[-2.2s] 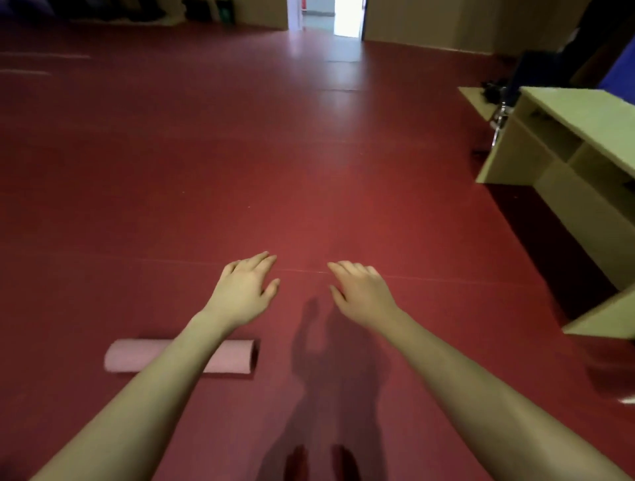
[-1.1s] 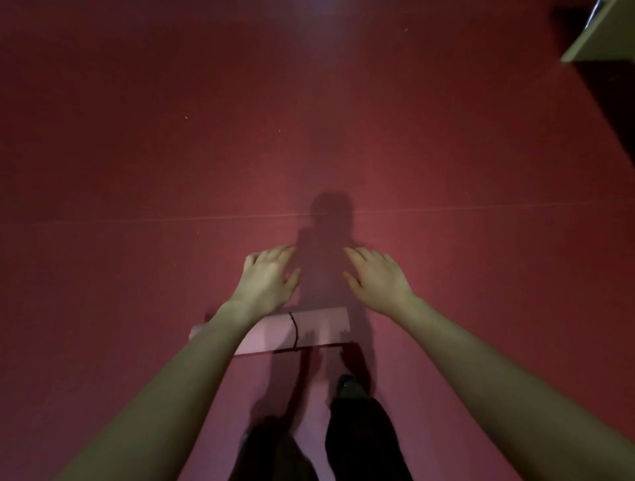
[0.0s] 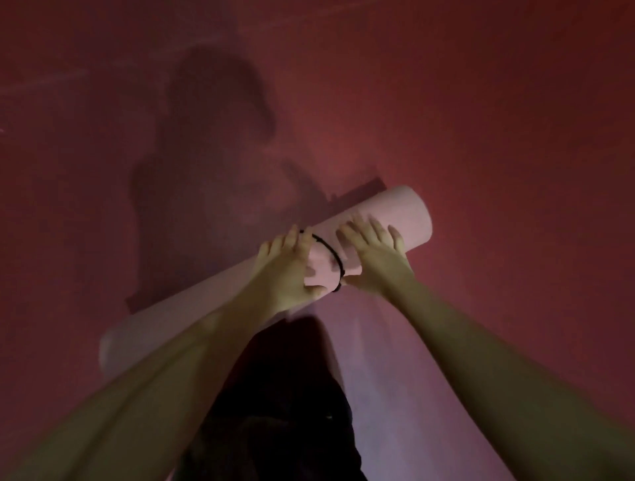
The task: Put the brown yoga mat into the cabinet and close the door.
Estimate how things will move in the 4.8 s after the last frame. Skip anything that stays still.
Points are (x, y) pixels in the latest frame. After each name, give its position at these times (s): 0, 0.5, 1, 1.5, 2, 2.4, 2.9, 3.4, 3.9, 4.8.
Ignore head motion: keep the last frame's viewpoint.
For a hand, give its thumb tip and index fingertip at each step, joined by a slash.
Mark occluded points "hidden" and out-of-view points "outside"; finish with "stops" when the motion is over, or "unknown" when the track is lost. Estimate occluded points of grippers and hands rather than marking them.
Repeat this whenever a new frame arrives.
rolled pinkish-brown yoga mat: (270, 283) (271, 284) (275, 266) hidden hidden hidden hidden hidden hidden outside
left hand: (327, 287)/(309, 224) (319, 295)/(303, 227) (356, 354)/(369, 186) unknown
right hand: (339, 278)/(341, 222) (334, 289)/(335, 221) (471, 329)/(485, 180) unknown

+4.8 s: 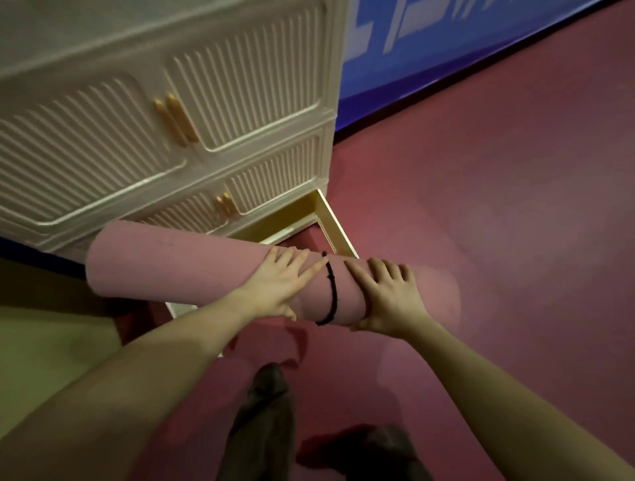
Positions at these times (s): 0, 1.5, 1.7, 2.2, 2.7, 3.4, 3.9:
rolled pinkish-brown yoga mat: (275, 281) (332, 308) (320, 302) (287, 286) (270, 280) (269, 283) (249, 264)
left hand: (297, 316)/(324, 251) (320, 317)/(341, 289) (305, 312)/(325, 284) (269, 296)/(290, 267) (255, 294)/(267, 262) (282, 297)/(293, 263) (271, 274)/(267, 243)
right hand: (350, 333)/(354, 265) (346, 334)/(355, 299) (334, 327)/(344, 293) (297, 307)/(305, 274) (286, 303)/(289, 270) (294, 301)/(306, 276) (291, 273)/(284, 244)

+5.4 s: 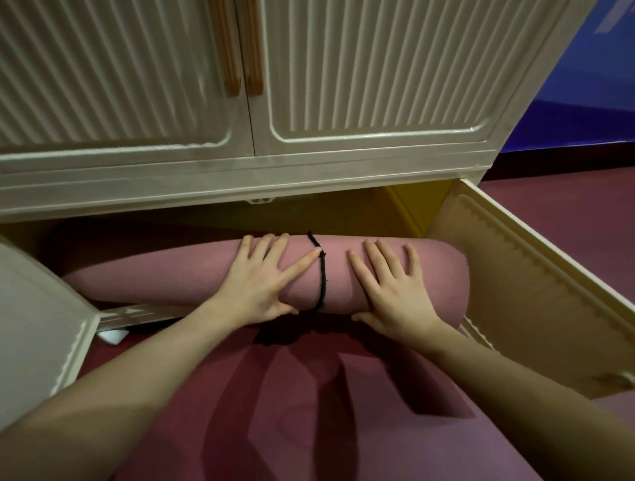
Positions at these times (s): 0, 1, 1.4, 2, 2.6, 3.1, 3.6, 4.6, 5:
rolled pinkish-brown yoga mat: (263, 274) (241, 247) (241, 241) (240, 246) (240, 246) (245, 247) (260, 256) stops
white ribbed cabinet door: (38, 332) (38, 332) (38, 332) (38, 332) (38, 332) (38, 332) (38, 332) outside (134, 347)
left hand: (289, 318)/(309, 245) (288, 289)/(288, 245) (301, 282)/(281, 242) (295, 294)/(279, 252) (220, 308)/(198, 263) (218, 285)/(194, 253) (222, 287)/(199, 258) outside (10, 349)/(58, 270)
right hand: (362, 326)/(357, 251) (341, 278)/(340, 240) (336, 278)/(340, 249) (332, 287)/(338, 263) (274, 296)/(284, 269) (248, 291)/(259, 262) (275, 289)/(268, 251) outside (27, 386)/(70, 316)

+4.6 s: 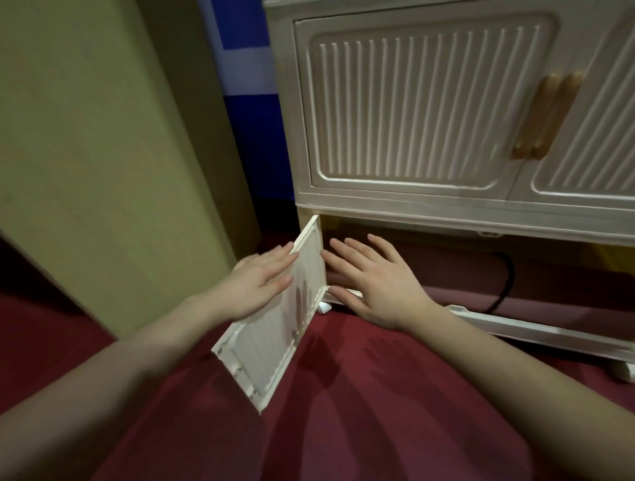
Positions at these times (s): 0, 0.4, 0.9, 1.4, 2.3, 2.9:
white ribbed cabinet door: (281, 312) (374, 310) (388, 270) (392, 262) stops
white ribbed cabinet door: outside outside outside outside outside (591, 309)
left hand: (291, 274)/(300, 245) (356, 277)/(367, 245) (401, 269)/(400, 223) (433, 271)/(428, 238) outside (555, 320)/(554, 284)
right hand: (330, 285)/(328, 256) (395, 293)/(379, 271) (454, 284)/(456, 245) (481, 278)/(484, 252) outside (623, 297)/outside

